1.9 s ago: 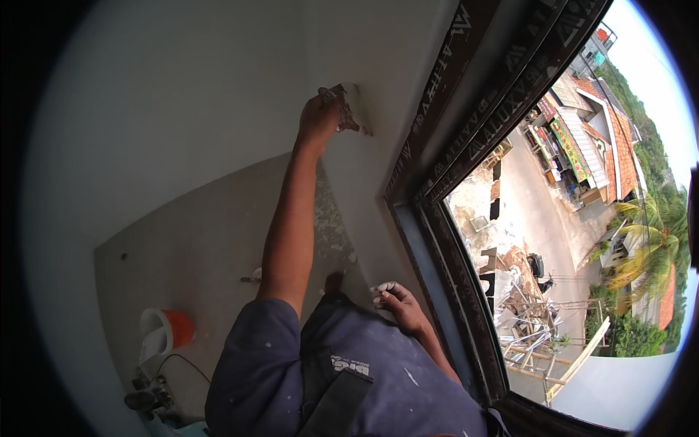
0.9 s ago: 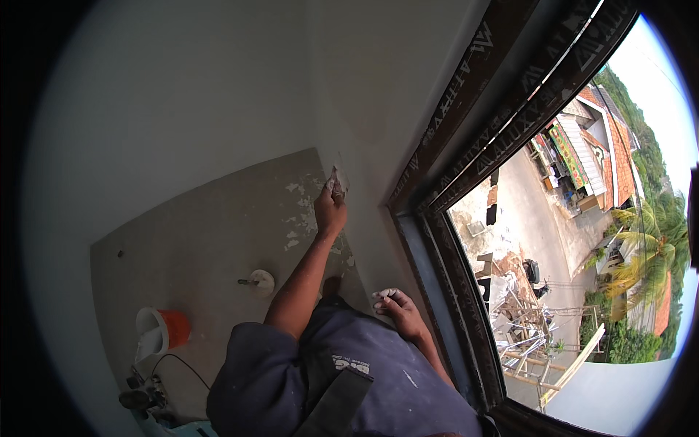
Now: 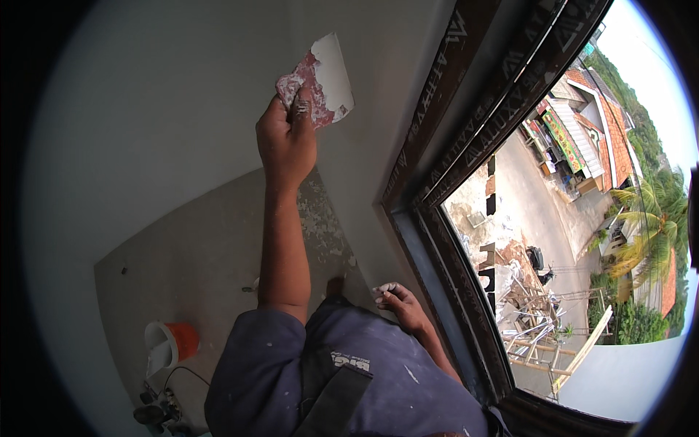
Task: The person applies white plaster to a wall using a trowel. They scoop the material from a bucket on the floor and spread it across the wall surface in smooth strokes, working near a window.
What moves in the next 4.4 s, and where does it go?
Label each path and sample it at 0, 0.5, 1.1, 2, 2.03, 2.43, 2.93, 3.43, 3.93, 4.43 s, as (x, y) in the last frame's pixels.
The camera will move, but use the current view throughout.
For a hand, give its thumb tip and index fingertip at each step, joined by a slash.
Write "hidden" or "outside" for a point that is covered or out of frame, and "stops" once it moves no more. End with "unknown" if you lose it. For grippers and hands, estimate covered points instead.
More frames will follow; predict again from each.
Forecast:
red plaster-covered scraper: (318, 83) (363, 152) (336, 139) (363, 13) (346, 9) (337, 115) (322, 176) (347, 112) (317, 15) (318, 94)
left hand: (308, 96)/(313, 98) (354, 171)/(352, 156) (338, 147)/(320, 126) outside/(331, 9) (315, 2)/(318, 14) (338, 137)/(335, 124) (319, 179)/(317, 174) (334, 94)/(346, 102) (293, 17)/(307, 23) (315, 107)/(313, 95)

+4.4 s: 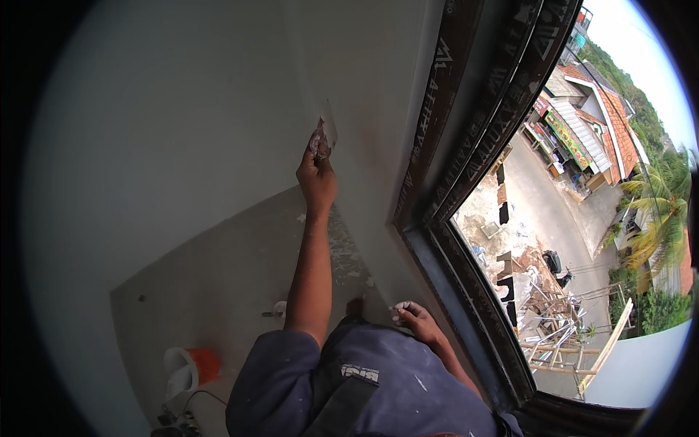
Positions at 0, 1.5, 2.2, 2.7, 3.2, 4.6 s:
red plaster-covered scraper: (323, 133) (326, 75) (238, 179) (252, 197) (322, 174) (348, 153)
left hand: (322, 146)/(319, 135) (328, 56)/(326, 56) (225, 183)/(225, 178) (242, 205)/(245, 196) (324, 186)/(319, 174) (345, 158)/(344, 152)
right hand: (401, 310)/(395, 309) (398, 318)/(388, 316) (428, 310)/(417, 301) (411, 310)/(402, 302) (416, 309)/(410, 304) (432, 303)/(425, 297)

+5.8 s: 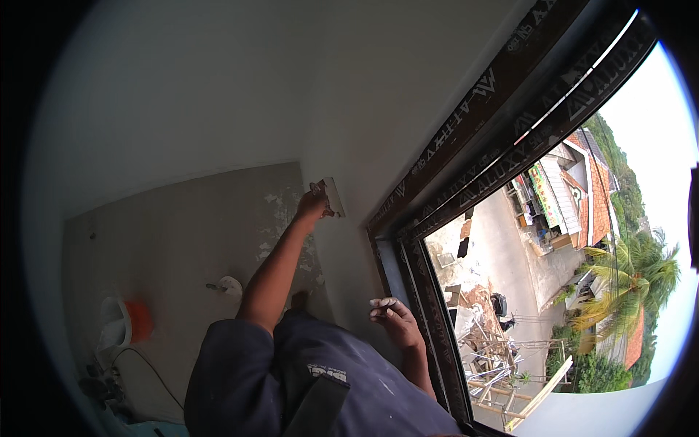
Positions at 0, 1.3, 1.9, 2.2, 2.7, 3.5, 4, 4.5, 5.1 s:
red plaster-covered scraper: (330, 198) (310, 137) (316, 148) (335, 116) (365, 116) (332, 154) (363, 65) (397, 2) outside
left hand: (323, 191)/(327, 195) (306, 147)/(308, 142) (314, 160)/(313, 150) (332, 125)/(331, 111) (356, 145)/(361, 117) (330, 141)/(332, 148) (361, 50)/(365, 64) outside outside
right hand: (388, 310)/(382, 304) (383, 312)/(377, 306) (379, 304)/(373, 299) (375, 299)/(369, 293) (371, 298)/(365, 292) (366, 297)/(358, 290) (362, 293)/(355, 287) stops

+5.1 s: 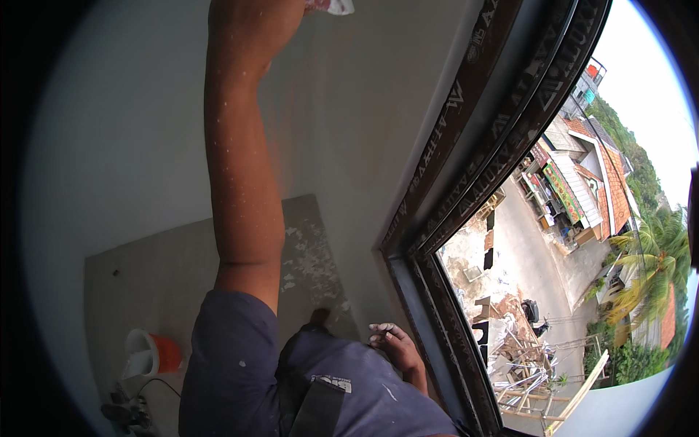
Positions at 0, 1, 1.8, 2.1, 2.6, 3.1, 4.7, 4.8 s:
red plaster-covered scraper: (331, 5) (390, 72) (272, 96) (294, 180) (326, 222) (328, 233) hidden hidden
left hand: outside (380, 24)/(379, 52) (256, 106)/(253, 91) (282, 195)/(278, 189) (323, 234)/(328, 233) (317, 242)/(322, 242) (307, 253)/(302, 253) (305, 252)/(300, 252)
right hand: (386, 334)/(379, 328) (384, 335)/(377, 329) (385, 337)/(378, 333) (364, 300)/(359, 296) (327, 246)/(330, 248) (325, 250)/(325, 253) unknown

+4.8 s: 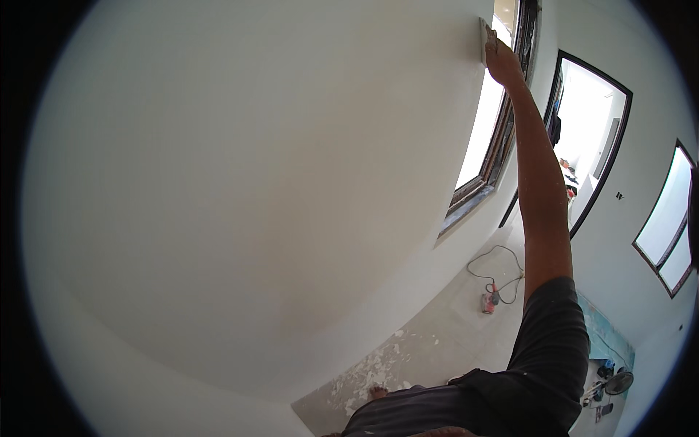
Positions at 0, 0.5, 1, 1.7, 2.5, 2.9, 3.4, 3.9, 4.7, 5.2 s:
red plaster-covered scraper: (486, 42) (434, 24) (336, 59) (450, 23) (327, 135) (272, 263) (308, 204) (346, 147) (276, 335) (335, 351)
left hand: (337, 417)/(337, 423) (331, 421)/(330, 426) (333, 423)/(329, 427) (336, 430)/(330, 430) (337, 433)/(331, 435) (334, 432)/(329, 432) (330, 433)/(327, 433) (328, 431)/(328, 433) (325, 427)/(326, 430) (326, 369)/(337, 365)
right hand: (486, 41)/(487, 35) (430, 41)/(435, 32) (339, 100)/(344, 73) (449, 45)/(453, 36) (322, 181)/(332, 133) (301, 270)/(284, 246) (461, 3)/outside (344, 191)/(344, 146) (298, 350)/(288, 329) (343, 368)/(337, 358)

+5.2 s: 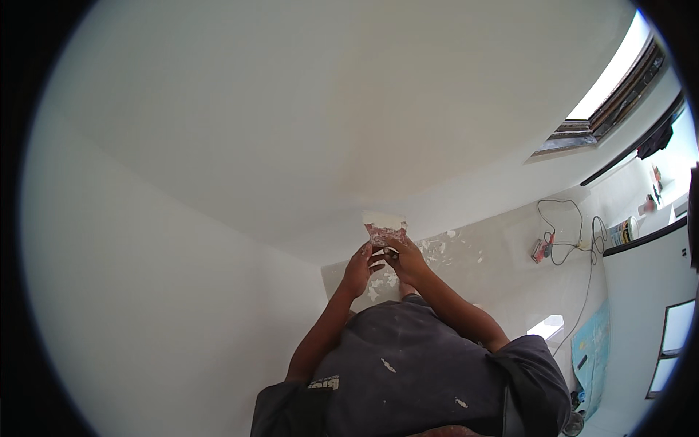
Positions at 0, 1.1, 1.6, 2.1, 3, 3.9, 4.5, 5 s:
red plaster-covered scraper: (384, 231) (383, 123) (422, 213) (487, 162) (371, 190) (504, 130) (401, 160) (366, 208)
left hand: (368, 247)/(381, 246) (355, 111)/(370, 133) (410, 249)/(411, 253) (367, 281)/(364, 288) (360, 282)/(357, 289) (349, 293)/(347, 301) (345, 294)/(344, 301) (350, 291)/(348, 298)
right hand: (385, 251)/(384, 239) (405, 101)/(392, 126) (422, 229)/(419, 220) (470, 172)/(493, 162) (354, 219)/(380, 189) (486, 152)/(510, 134) (377, 191)/(408, 160) (375, 231)/(376, 201)

